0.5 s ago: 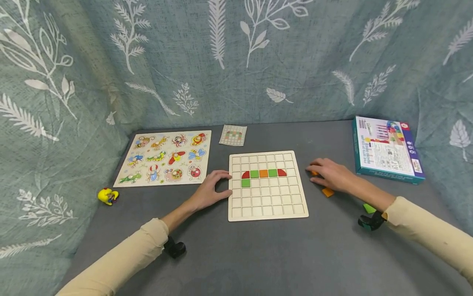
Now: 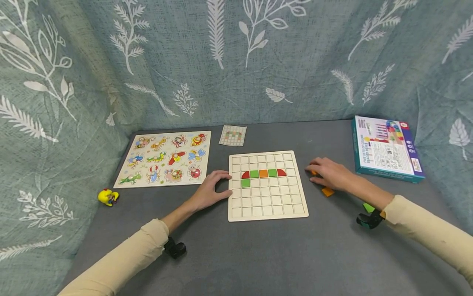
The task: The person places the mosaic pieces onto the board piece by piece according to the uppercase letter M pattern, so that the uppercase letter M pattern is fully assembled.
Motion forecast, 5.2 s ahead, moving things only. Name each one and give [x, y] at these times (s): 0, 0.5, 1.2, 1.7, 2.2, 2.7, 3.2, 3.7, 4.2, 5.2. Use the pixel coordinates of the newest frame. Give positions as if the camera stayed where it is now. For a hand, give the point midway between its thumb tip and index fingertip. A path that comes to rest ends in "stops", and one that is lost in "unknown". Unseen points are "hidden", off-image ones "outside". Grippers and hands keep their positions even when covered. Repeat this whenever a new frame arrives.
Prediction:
orange square mosaic tile: [315, 172] [316, 172] [316, 171] [315, 172] [315, 172] [315, 173] [309, 173] [305, 174] [302, 174] [292, 177]
right hand: [297, 174] [298, 174] [302, 172] [302, 172] [302, 172] [301, 173] [295, 174] [291, 174] [288, 175] [277, 177]

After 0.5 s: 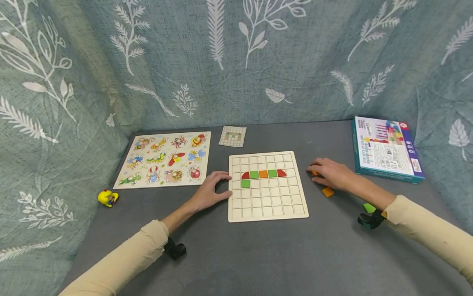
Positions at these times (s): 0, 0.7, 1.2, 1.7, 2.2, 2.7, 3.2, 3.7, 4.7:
orange square mosaic tile: [316, 173] [316, 172] [315, 172] [315, 172] [315, 173] [309, 174] [305, 174] [302, 175] [292, 177]
right hand: [298, 175] [302, 172] [302, 172] [302, 172] [301, 174] [295, 175] [291, 175] [288, 175] [277, 178]

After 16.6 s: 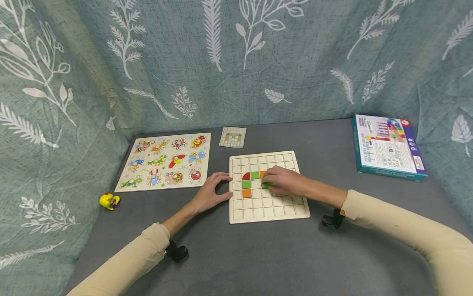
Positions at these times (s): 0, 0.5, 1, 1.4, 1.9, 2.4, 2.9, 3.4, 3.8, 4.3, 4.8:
right hand: [255, 184] [254, 185] [254, 185] [260, 184] [275, 186] [282, 186] [299, 187] [309, 188] [320, 193] [341, 203] [352, 206]

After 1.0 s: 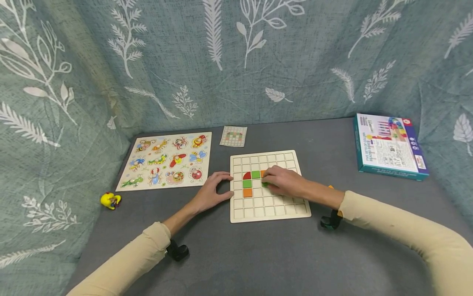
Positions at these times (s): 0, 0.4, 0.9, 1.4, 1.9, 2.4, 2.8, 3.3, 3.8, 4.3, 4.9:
right hand: [255, 184] [261, 183] [276, 186] [283, 185] [300, 186] [310, 188] [321, 192] [342, 202] [353, 206] stops

